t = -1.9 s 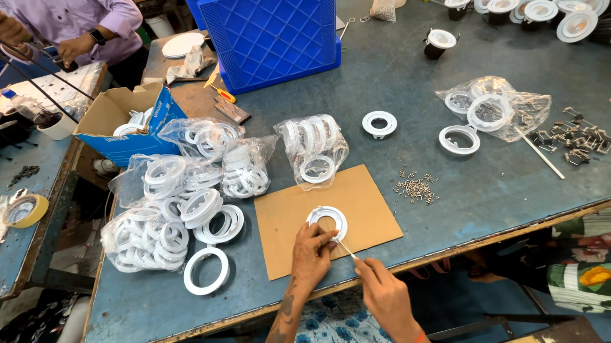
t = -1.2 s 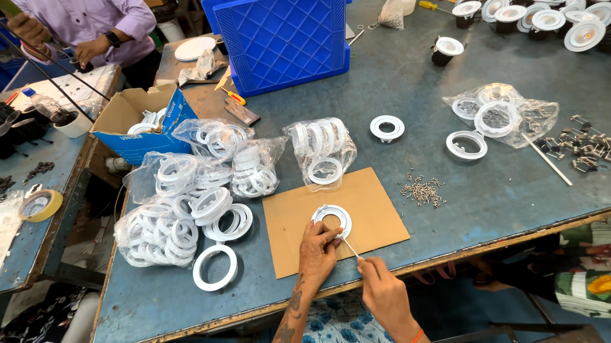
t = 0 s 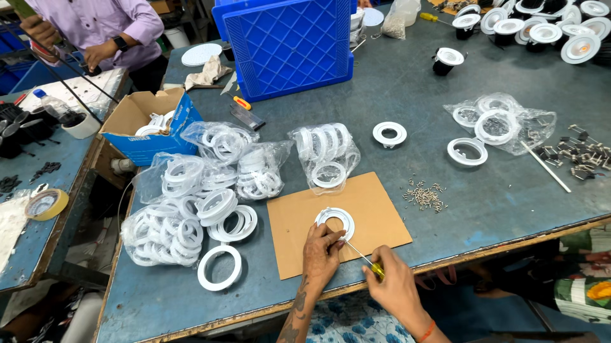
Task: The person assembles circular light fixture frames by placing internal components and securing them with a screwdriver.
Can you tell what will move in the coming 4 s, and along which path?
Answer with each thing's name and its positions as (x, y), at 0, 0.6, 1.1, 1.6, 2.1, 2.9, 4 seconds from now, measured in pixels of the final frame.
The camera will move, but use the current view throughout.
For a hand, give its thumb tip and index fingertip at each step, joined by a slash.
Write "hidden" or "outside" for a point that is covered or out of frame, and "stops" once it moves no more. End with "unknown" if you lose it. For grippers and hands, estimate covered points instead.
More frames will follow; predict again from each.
yellow-handled screwdriver: (368, 261) (367, 259) (365, 258) (392, 250) (388, 231) stops
left hand: (340, 242)/(345, 232) (340, 243)/(344, 232) (339, 243)/(344, 232) (332, 243)/(337, 225) (291, 231)/(275, 206) (314, 258)/(296, 224) (337, 274)/(270, 212)
right hand: (366, 266)/(377, 259) (363, 262)/(374, 257) (367, 260)/(359, 250) (387, 252)/(388, 238) (384, 233)/(387, 223) stops

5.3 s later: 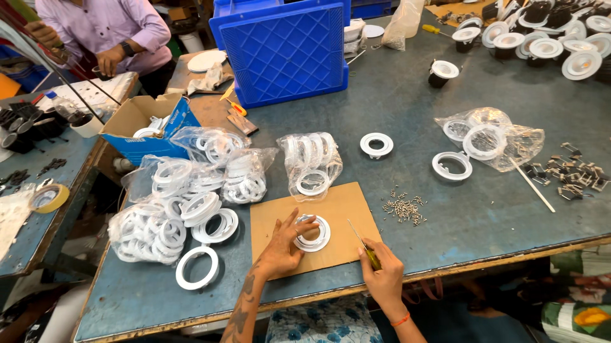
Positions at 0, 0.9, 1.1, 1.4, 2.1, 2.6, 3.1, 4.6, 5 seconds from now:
yellow-handled screwdriver: (366, 247) (423, 228) (423, 227) (424, 228) (421, 229) (338, 269) (329, 276) (345, 274) (340, 277)
small metal screw: hidden hidden hidden hidden (350, 217) (306, 251) (302, 254) (315, 247) (316, 252)
left hand: (303, 254)/(316, 227) (385, 207)/(385, 204) (384, 206)/(386, 203) (382, 208)/(385, 199) (350, 219)/(344, 211) (308, 250)/(302, 240) (304, 255)/(294, 243) (310, 251)/(310, 248) (314, 248)/(316, 253)
right hand: (361, 248)/(364, 241) (416, 219)/(420, 213) (416, 220)/(419, 214) (416, 221)/(419, 214) (414, 222)/(418, 216) (337, 274)/(335, 264) (328, 279)/(326, 269) (345, 277)/(340, 269) (338, 280)/(334, 272)

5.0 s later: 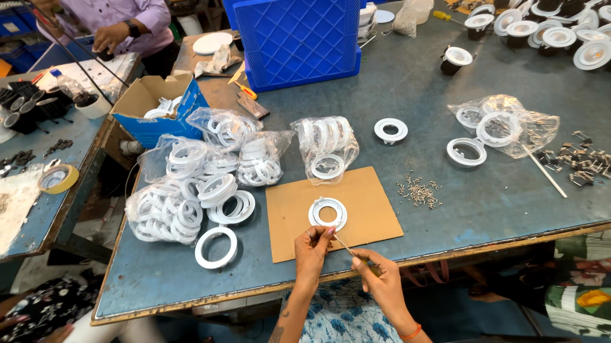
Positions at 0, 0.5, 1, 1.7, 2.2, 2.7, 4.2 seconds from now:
yellow-handled screwdriver: (357, 257) (366, 257) (361, 259) (357, 249) (353, 242) (348, 235) (358, 237)
left hand: (332, 229)/(333, 233) (326, 227)/(320, 220) (334, 237)/(332, 226) (320, 211)/(320, 208) (316, 206)/(317, 201) (317, 202)/(319, 201) (328, 208)/(328, 207)
right hand: (355, 260)/(351, 253) (363, 259)/(364, 249) (363, 268)/(362, 255) (360, 258)/(358, 245) (354, 249)/(352, 237) (348, 240)/(346, 228) (357, 241)/(354, 232)

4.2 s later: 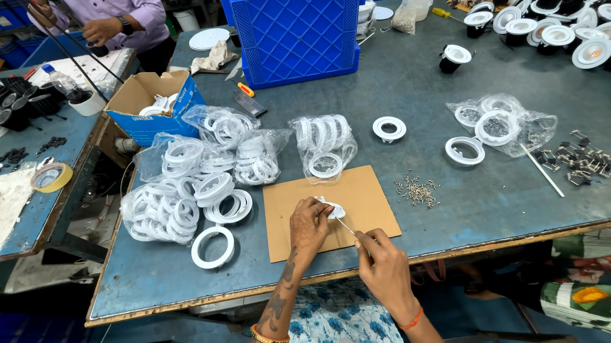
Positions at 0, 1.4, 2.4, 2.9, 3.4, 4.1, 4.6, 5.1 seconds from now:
white circular light fixture frame: (330, 210) (329, 219) (331, 217) (337, 215) (338, 216) (338, 216) (334, 221) (327, 231)
yellow-handled screwdriver: (360, 239) (368, 260) (371, 262) (368, 250) (367, 250) (368, 250) (362, 260) (357, 274)
left hand: (330, 209)/(329, 208) (333, 244)/(336, 237) (333, 227)/(334, 223) (333, 217)/(334, 215) (337, 216)/(336, 215) (339, 218)/(338, 216) (335, 227)/(336, 223) (330, 251)/(338, 237)
right hand: (359, 243)/(356, 234) (370, 264)/(366, 254) (373, 266)/(367, 255) (368, 252)/(366, 244) (367, 252)/(364, 243) (368, 252)/(365, 243) (362, 260)/(359, 252) (355, 280)/(359, 269)

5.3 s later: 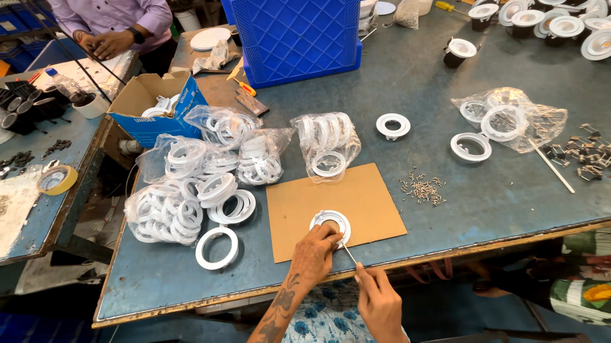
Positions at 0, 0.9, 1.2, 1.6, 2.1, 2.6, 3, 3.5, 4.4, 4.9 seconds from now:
yellow-handled screwdriver: (359, 267) (359, 272) (359, 277) (356, 277) (357, 279) (361, 278) (367, 280) (358, 279) (367, 276) (371, 265)
right hand: (359, 278)/(358, 263) (357, 280)/(364, 273) (365, 274)/(354, 285) (355, 279)/(356, 283) (365, 277)/(355, 285) (357, 283)/(362, 280) (368, 271)/(356, 278) (352, 283)/(355, 281) (363, 283)/(363, 282) (368, 266)/(372, 258)

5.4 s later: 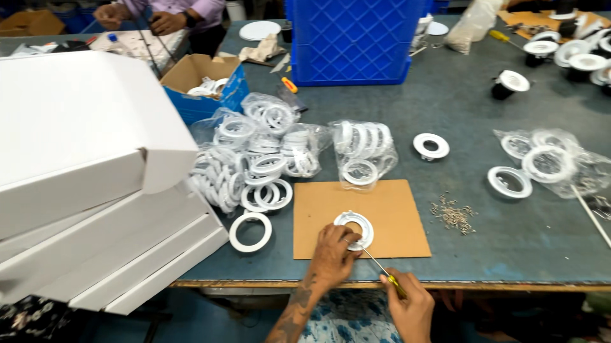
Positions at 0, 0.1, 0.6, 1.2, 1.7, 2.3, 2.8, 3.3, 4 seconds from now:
yellow-handled screwdriver: (387, 273) (390, 272) (387, 262) (381, 261) (380, 261) (384, 264) stops
left hand: (358, 253)/(359, 237) (358, 252)/(359, 236) (356, 238)/(359, 224) (359, 240)/(360, 225) (356, 242)/(357, 229) (362, 242)/(362, 224) (359, 242)/(359, 227) stops
right hand: (384, 277)/(390, 270) (386, 274)/(392, 267) (384, 267)/(388, 257) (378, 269)/(380, 258) (377, 268)/(380, 254) (380, 267)/(382, 258) (378, 265)/(381, 259) (381, 270)/(385, 262) (380, 266)/(386, 259)

